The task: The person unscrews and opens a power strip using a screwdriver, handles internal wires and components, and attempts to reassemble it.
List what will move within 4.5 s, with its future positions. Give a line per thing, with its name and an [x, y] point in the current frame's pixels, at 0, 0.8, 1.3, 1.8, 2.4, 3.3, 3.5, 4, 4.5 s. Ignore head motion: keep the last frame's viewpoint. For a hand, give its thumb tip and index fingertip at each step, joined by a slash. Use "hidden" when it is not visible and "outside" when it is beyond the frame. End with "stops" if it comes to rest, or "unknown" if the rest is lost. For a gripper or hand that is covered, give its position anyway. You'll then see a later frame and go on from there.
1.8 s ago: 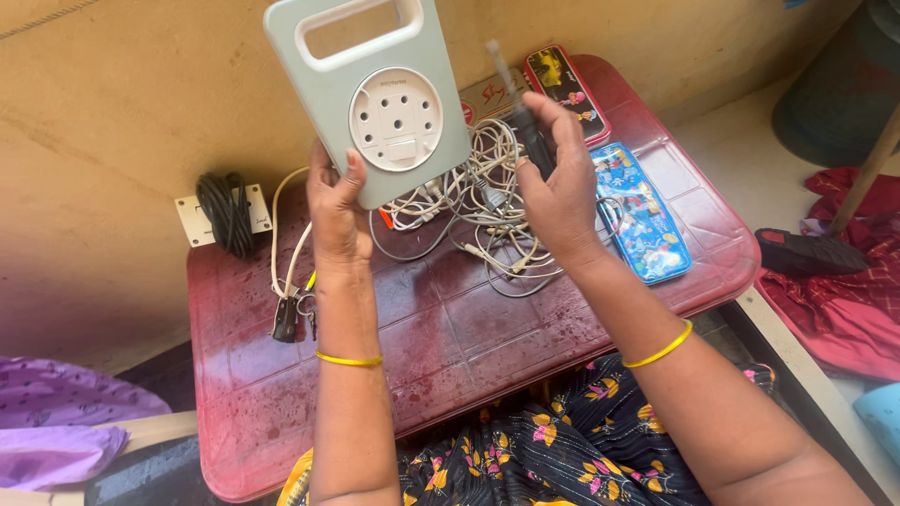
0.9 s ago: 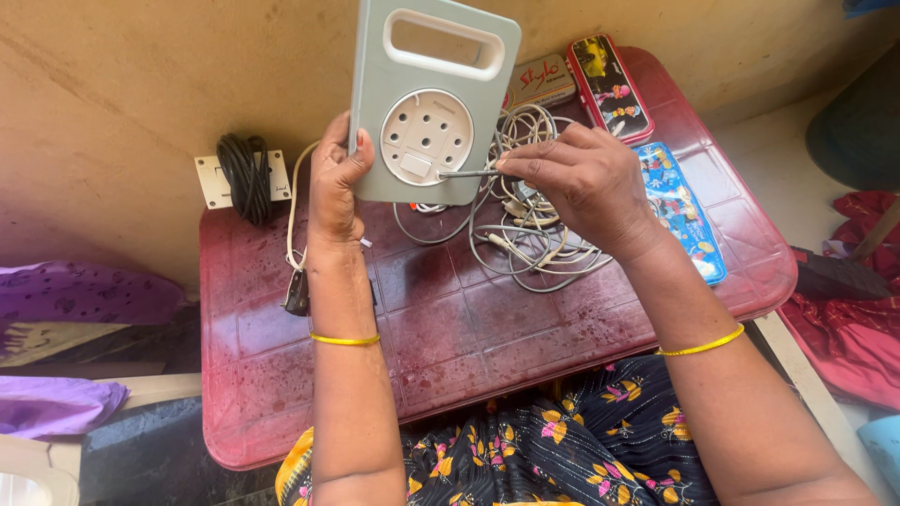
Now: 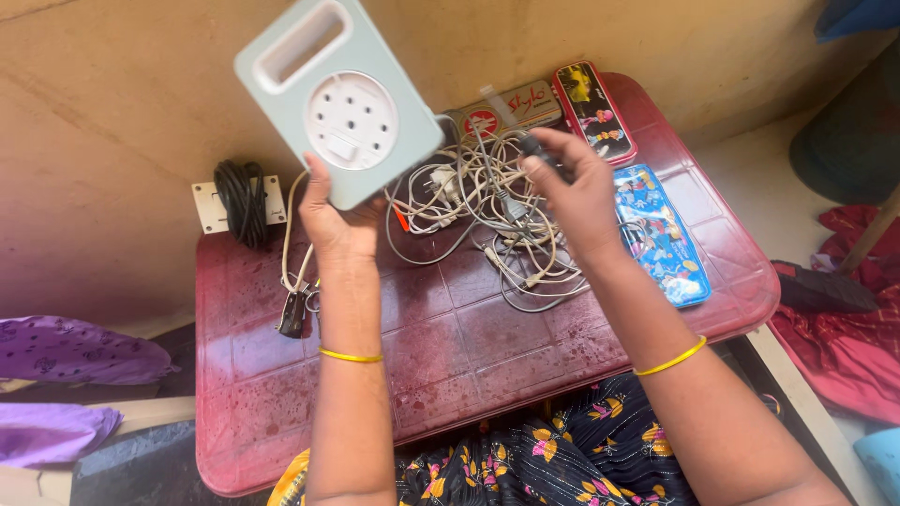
pale green extension reel power strip: [339, 98] [242, 119] [275, 118] [210, 111] [214, 112] [297, 198] [300, 205] [305, 215] [339, 213]
black-handled screwdriver: [529, 143] [561, 157] [587, 162] [560, 200] [549, 187] [555, 174] [484, 190] [464, 185] [427, 256]
tangle of grey and white cords: [495, 201] [469, 216] [473, 200] [465, 204] [424, 210] [463, 279] [388, 393] stops
left hand: [308, 155]/[340, 137] [193, 173]/[217, 150] [238, 166]/[254, 147] [161, 162]/[192, 127] [172, 158]/[194, 129] [313, 259]/[296, 235] [319, 263]/[302, 244] [321, 281]/[300, 242] [341, 275]/[317, 236]
right hand: [526, 164]/[532, 135] [531, 170]/[540, 159] [559, 187]/[545, 150] [540, 228]/[535, 216] [518, 202]/[515, 195] [572, 188]/[550, 165] [486, 205]/[472, 180] [474, 222]/[463, 167] [432, 270]/[421, 236]

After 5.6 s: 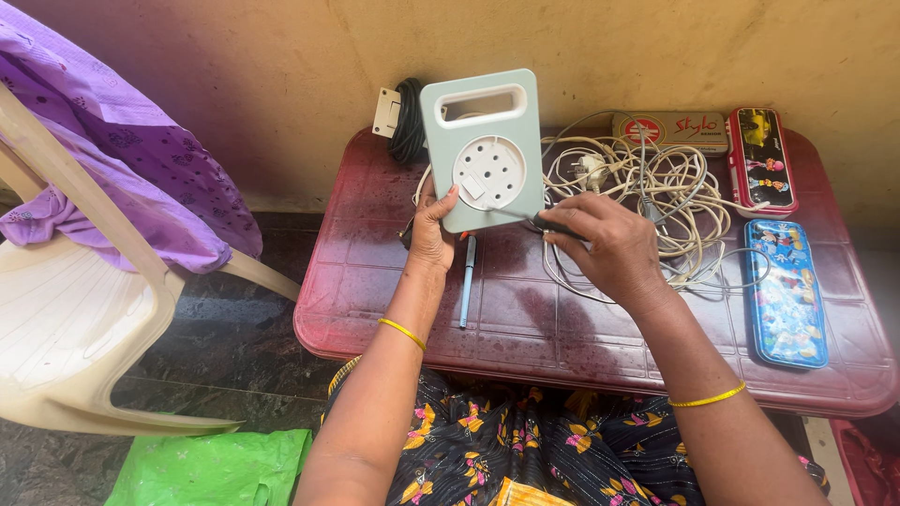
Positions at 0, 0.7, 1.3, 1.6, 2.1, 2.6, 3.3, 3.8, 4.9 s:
pale green extension reel power strip: [482, 150] [498, 138] [434, 127] [432, 129] [493, 141] [500, 134] [464, 137] [503, 162] [507, 136]
black-handled screwdriver: [540, 222] [527, 215] [623, 163] [540, 204] [512, 218] [523, 200] [562, 197] [570, 214] [538, 204]
left hand: [455, 191]/[450, 163] [474, 186]/[473, 161] [413, 179]/[419, 154] [412, 181]/[413, 155] [455, 183]/[461, 157] [490, 188]/[469, 160] [426, 172]/[429, 150] [455, 188]/[457, 157] [466, 171]/[470, 158]
right hand: [546, 236]/[546, 215] [531, 224]/[534, 209] [612, 186]/[619, 155] [544, 226]/[547, 187] [521, 242]/[511, 209] [535, 228]/[522, 199] [573, 217]/[570, 186] [597, 222]/[579, 210] [543, 227]/[548, 194]

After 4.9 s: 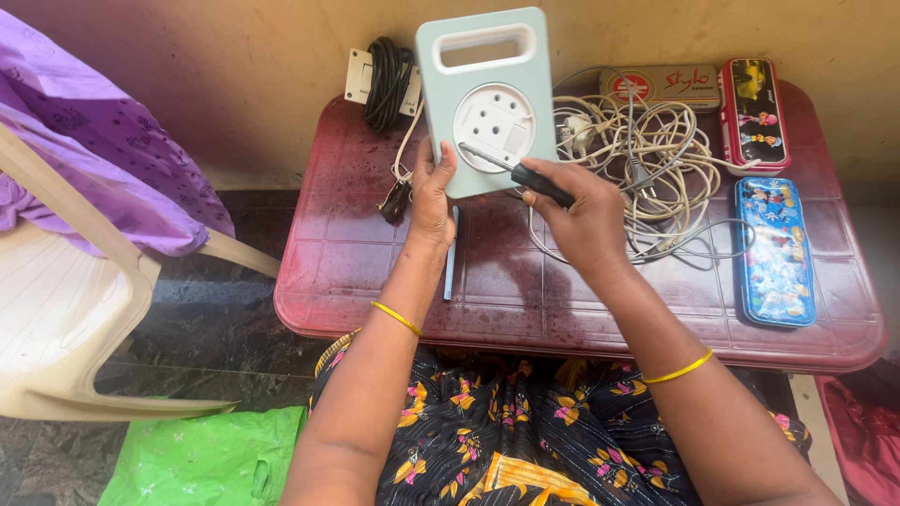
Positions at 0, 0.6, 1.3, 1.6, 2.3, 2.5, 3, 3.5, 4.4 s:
pale green extension reel power strip: [487, 103] [441, 94] [433, 95] [449, 102] [423, 99] [419, 100] [350, 95] [360, 93] [420, 94]
black-handled screwdriver: [520, 173] [659, 99] [617, 158] [612, 148] [669, 130] [668, 131] [595, 170] [593, 188] [548, 238]
tangle of grey and white cords: [626, 166] [626, 166] [608, 157] [618, 156] [603, 161] [601, 160] [590, 151] [587, 154] [603, 160]
left hand: [445, 142]/[449, 128] [402, 135]/[419, 119] [390, 139]/[424, 126] [395, 147]/[429, 130] [381, 137]/[397, 124] [381, 137]/[405, 129] [327, 143]/[354, 129] [321, 146]/[357, 125] [363, 144]/[413, 117]
right hand: [527, 197]/[530, 162] [643, 129]/[653, 101] [595, 177]/[609, 171] [585, 163]/[588, 151] [632, 147]/[644, 144] [630, 150]/[644, 140] [575, 187]/[584, 178] [594, 203]/[597, 184] [514, 203]/[513, 190]

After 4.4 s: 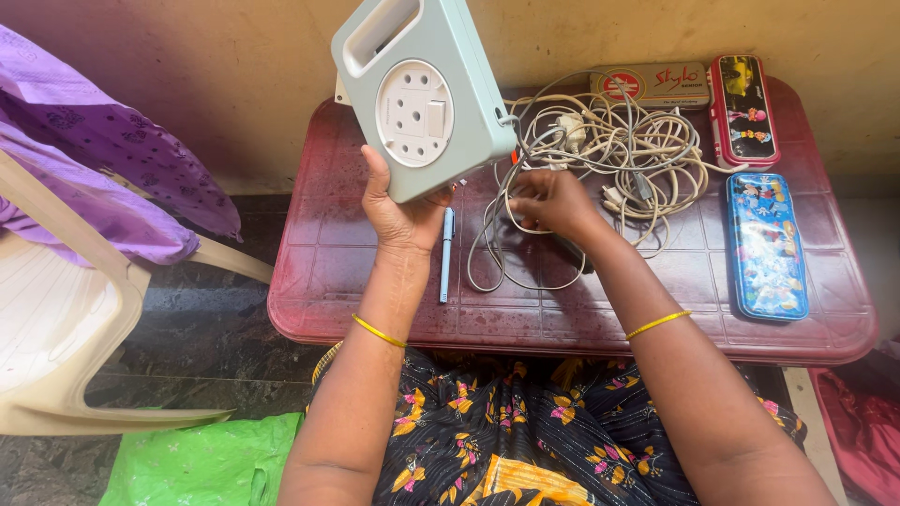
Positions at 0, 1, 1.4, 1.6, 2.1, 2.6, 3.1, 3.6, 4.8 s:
pale green extension reel power strip: [419, 96] [412, 96] [381, 101] [354, 105] [358, 101] [366, 102] [367, 102] [353, 96] [363, 89]
left hand: [362, 146]/[412, 119] [380, 139]/[398, 127] [352, 142]/[383, 135] [331, 144]/[358, 135] [334, 143]/[362, 134] [340, 143]/[373, 133] [341, 141]/[373, 133] [329, 142]/[358, 131] [332, 140]/[362, 122]
right hand: [512, 204]/[511, 192] [653, 113]/[657, 112] [650, 163]/[652, 143] [654, 164]/[668, 149] [642, 183]/[644, 175] [610, 178]/[609, 165] [586, 219]/[584, 219] [630, 167]/[634, 165] [587, 230]/[586, 228]

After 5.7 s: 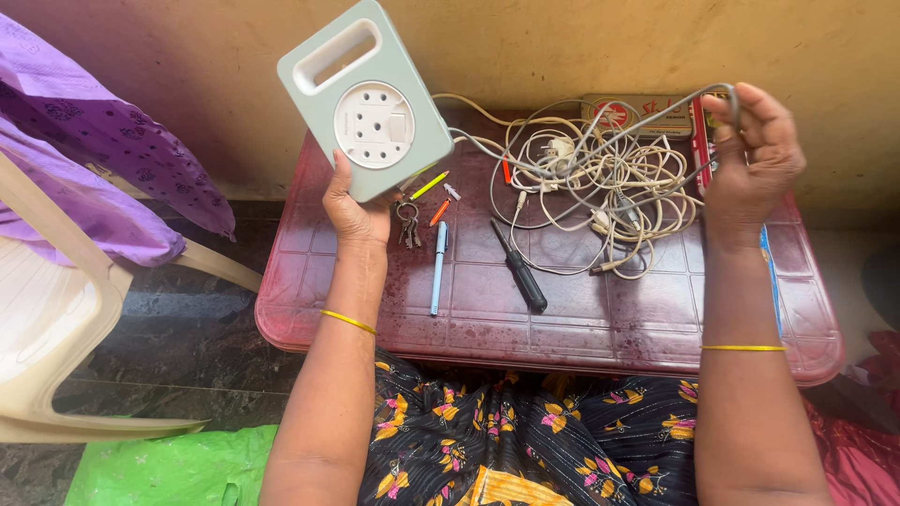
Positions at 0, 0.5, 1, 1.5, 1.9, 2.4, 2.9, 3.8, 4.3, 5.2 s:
pale green extension reel power strip: [364, 101] [351, 99] [338, 95] [362, 101] [388, 107] [438, 138] [418, 115] [455, 167] [448, 175] [448, 175]
black-handled screwdriver: [519, 270] [519, 270] [515, 264] [562, 232] [615, 158] [578, 166] [708, 130] [729, 123] [763, 131] [684, 165]
tangle of grey and white cords: [602, 177] [592, 178] [592, 179] [592, 179] [590, 183] [615, 182] [597, 176] [602, 179] [628, 191] [616, 187]
left hand: [335, 151]/[359, 133] [326, 152]/[353, 135] [336, 156]/[346, 136] [346, 160]/[357, 130] [360, 170]/[378, 129] [392, 187]/[419, 153] [379, 151]/[386, 141] [436, 185]/[408, 140] [576, 190]/[586, 184] [508, 84]/[522, 86]
right hand: [722, 117]/[743, 87] [656, 154]/[679, 121] [512, 297]/[536, 270] [578, 242]/[570, 239] [580, 170]/[592, 170] [549, 174]/[556, 171] [665, 120]/[692, 111] [711, 114]/[715, 97] [762, 123]/[750, 105] [649, 167]/[651, 175]

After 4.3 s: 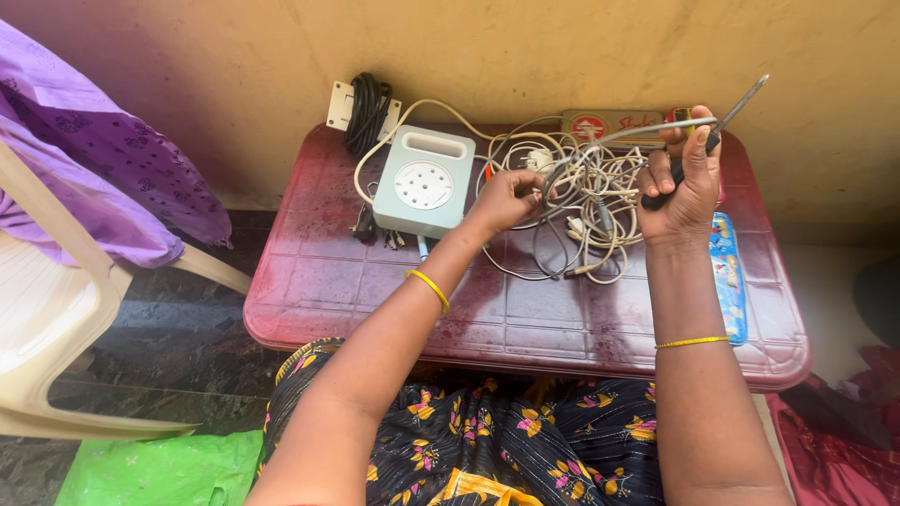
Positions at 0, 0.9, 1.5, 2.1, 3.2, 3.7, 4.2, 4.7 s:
black-handled screwdriver: [706, 141] [631, 172] [501, 227] [547, 213] [552, 201] [762, 165] [628, 173] [489, 220]
tangle of grey and white cords: [584, 197] [562, 192] [543, 181] [501, 184] [497, 178] [537, 190] stops
left hand: [546, 197]/[556, 191] [473, 96]/[487, 98] [445, 166]/[455, 162] [439, 166]/[436, 166] [428, 144]/[434, 139] [413, 160]/[400, 116] [367, 167]/[350, 159] [371, 167]/[350, 165]
right hand: [708, 133]/[698, 116] [603, 174]/[607, 182] [478, 224]/[482, 210] [516, 196]/[521, 186] [521, 208]/[514, 200] [750, 134]/[753, 136] [604, 194]/[604, 165] [469, 232]/[475, 218]

